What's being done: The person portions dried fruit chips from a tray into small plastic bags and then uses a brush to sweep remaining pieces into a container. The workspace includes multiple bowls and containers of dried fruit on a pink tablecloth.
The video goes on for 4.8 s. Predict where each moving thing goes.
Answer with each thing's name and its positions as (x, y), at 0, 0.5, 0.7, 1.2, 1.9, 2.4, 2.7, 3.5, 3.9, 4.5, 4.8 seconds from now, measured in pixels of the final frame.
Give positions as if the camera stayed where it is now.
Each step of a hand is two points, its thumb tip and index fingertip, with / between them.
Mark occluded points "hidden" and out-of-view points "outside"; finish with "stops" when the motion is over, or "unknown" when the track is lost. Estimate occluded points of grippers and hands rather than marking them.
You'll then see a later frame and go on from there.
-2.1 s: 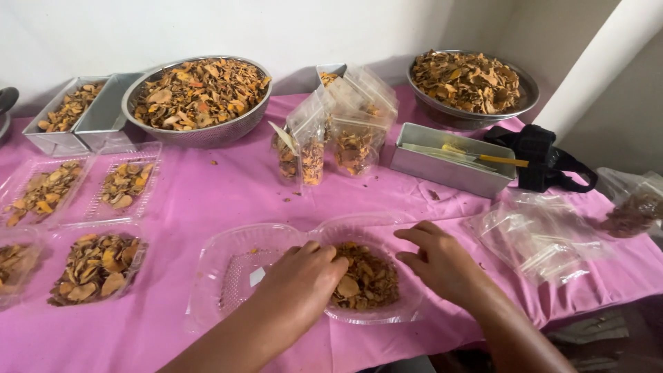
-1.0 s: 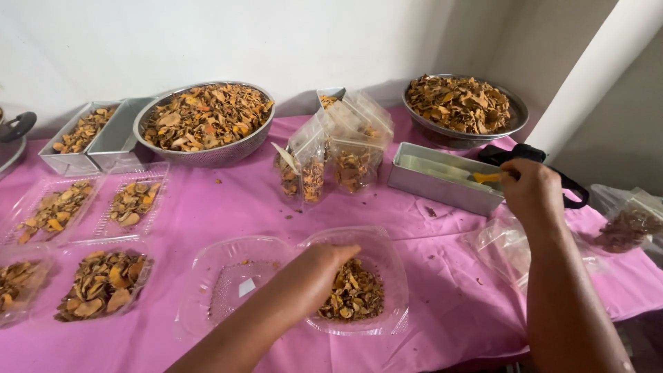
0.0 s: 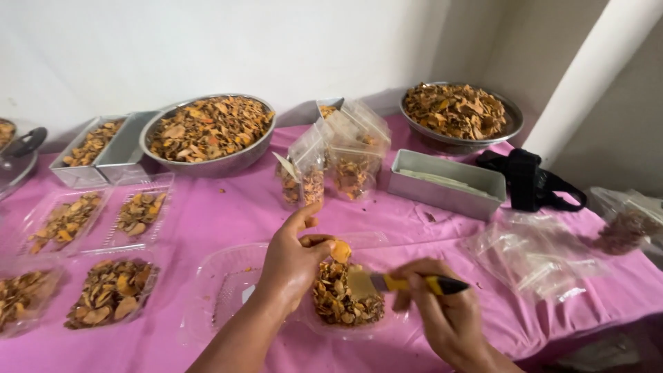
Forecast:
yellow-handled paintbrush: (409, 283) (414, 252) (440, 233) (469, 251) (449, 272) (378, 288) (374, 284) (374, 284) (374, 284) (373, 293) (392, 281)
round dried fruit chip: (340, 251) (353, 257) (336, 254) (302, 269) (263, 286) stops
left hand: (332, 246)/(320, 203) (342, 254)/(327, 202) (328, 249)/(311, 200) (258, 272)/(291, 248) (337, 274)/(333, 287) (316, 284)/(326, 289) (327, 276)/(335, 278) (321, 273)/(328, 274) (323, 267)/(332, 263) (325, 265)/(337, 242) (323, 265)/(333, 238)
right hand: (413, 279)/(395, 273) (442, 238)/(423, 244) (473, 223)/(464, 228) (495, 243)/(482, 249) (461, 272)/(448, 267) (400, 286)/(379, 287) unknown

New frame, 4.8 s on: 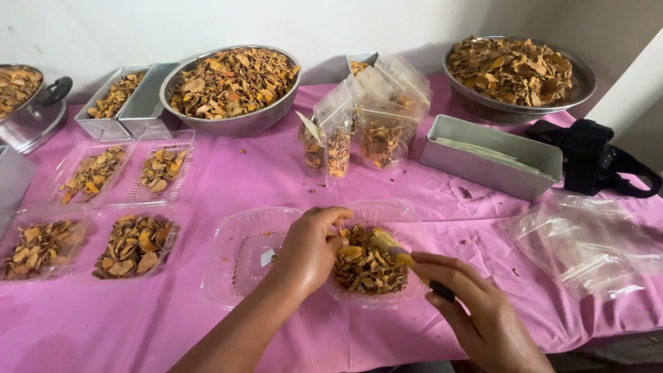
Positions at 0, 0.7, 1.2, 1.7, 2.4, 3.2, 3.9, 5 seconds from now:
yellow-handled paintbrush: (412, 264) (453, 274) (468, 250) (499, 262) (500, 273) (504, 267) (495, 272) (461, 283)
oblong yellow dried fruit chip: (351, 252) (359, 241) (366, 242) (309, 257) (250, 273) stops
small orange dried fruit chip: hidden hidden hidden hidden hidden (301, 246) (261, 266) (261, 266)
left hand: (340, 242)/(352, 215) (346, 235)/(353, 205) (353, 238)/(356, 204) (277, 258)/(289, 238) (343, 253)/(351, 255) (291, 255)/(301, 252) (356, 245)/(361, 248) (368, 249)/(372, 240)
right hand: (426, 296)/(410, 265) (452, 291)/(437, 277) (520, 254)/(496, 253) (525, 267)/(508, 258) (520, 280)/(506, 262) (539, 277)/(520, 270) (521, 279)/(505, 265) (488, 293)/(466, 282)

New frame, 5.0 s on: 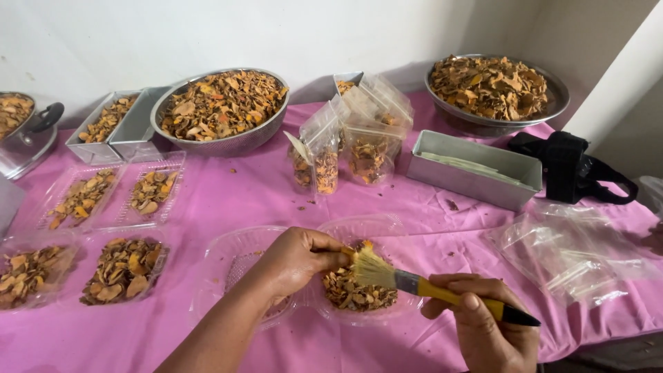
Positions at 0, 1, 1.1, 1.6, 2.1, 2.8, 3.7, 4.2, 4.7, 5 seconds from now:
yellow-handled paintbrush: (440, 291) (437, 280) (451, 282) (456, 299) (483, 286) (462, 291) (425, 289) (464, 274) (440, 268) (472, 268)
left hand: (350, 261)/(355, 252) (334, 295)/(337, 304) (338, 296)/(339, 307) (310, 284)/(319, 274) (293, 271)/(299, 268) (347, 264)/(352, 269) (353, 265)/(350, 233) (351, 271)/(348, 227) (350, 262)/(343, 232) (351, 273)/(341, 225)
right hand: (460, 299)/(441, 289) (452, 276)/(437, 273) (467, 278)/(450, 275) (465, 289)/(448, 284) (491, 278)/(476, 272) (469, 293)/(457, 286) (440, 291)/(424, 281) (472, 273)/(455, 266) (481, 263)/(466, 265) (496, 273)/(479, 278)

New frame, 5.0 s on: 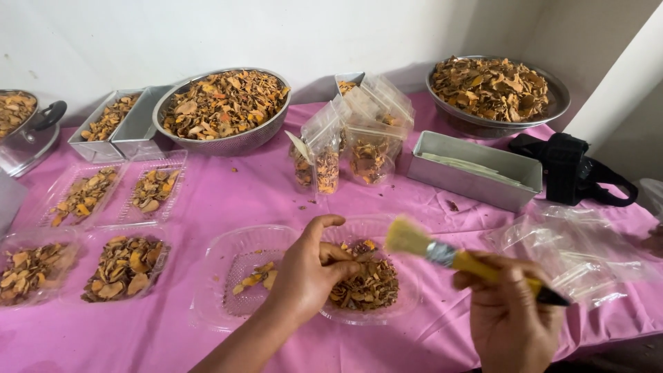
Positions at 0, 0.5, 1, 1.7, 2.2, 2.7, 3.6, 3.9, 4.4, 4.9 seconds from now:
yellow-handled paintbrush: (474, 265) (457, 279) (454, 280) (482, 272) (476, 275) (481, 279) (447, 295) (433, 285) (462, 271) (451, 264)
left hand: (354, 271)/(344, 223) (360, 270)/(376, 262) (358, 281)/(374, 273) (279, 270)/(296, 239) (336, 284)/(341, 283) (363, 265)/(359, 282) (362, 251)/(359, 245) (363, 256)/(367, 255) (364, 253)/(366, 252) (361, 267)/(367, 255)
right hand: (498, 271)/(482, 275) (465, 276)/(451, 269) (461, 271)/(444, 263) (491, 269)/(482, 263) (484, 270)/(473, 265) (490, 272)/(478, 266) (455, 292)/(442, 289) (444, 286)/(430, 281) (470, 274)/(455, 264) (479, 260)/(462, 261)

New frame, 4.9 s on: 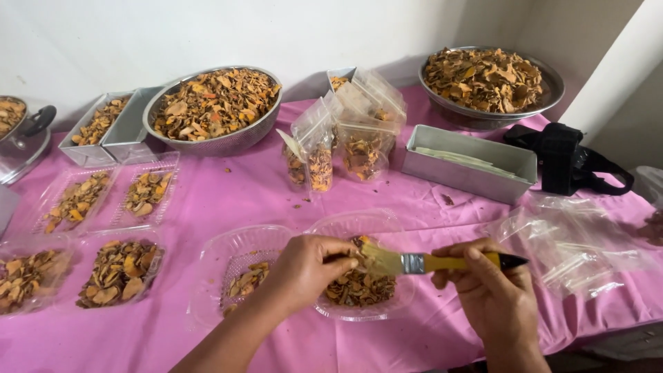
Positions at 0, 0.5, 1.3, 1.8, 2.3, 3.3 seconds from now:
yellow-handled paintbrush: (443, 262) (463, 261) (414, 286) (461, 276) (471, 283) (444, 281)
left hand: (354, 266)/(361, 255) (342, 266)/(358, 244) (341, 241)/(349, 226) (238, 286)/(252, 280) (338, 271)/(336, 276) (348, 258)/(348, 220)
right hand: (472, 257)/(455, 258) (484, 256)/(467, 256) (431, 294)/(422, 281) (474, 273)/(462, 265) (485, 281)/(476, 268) (448, 293)/(434, 282)

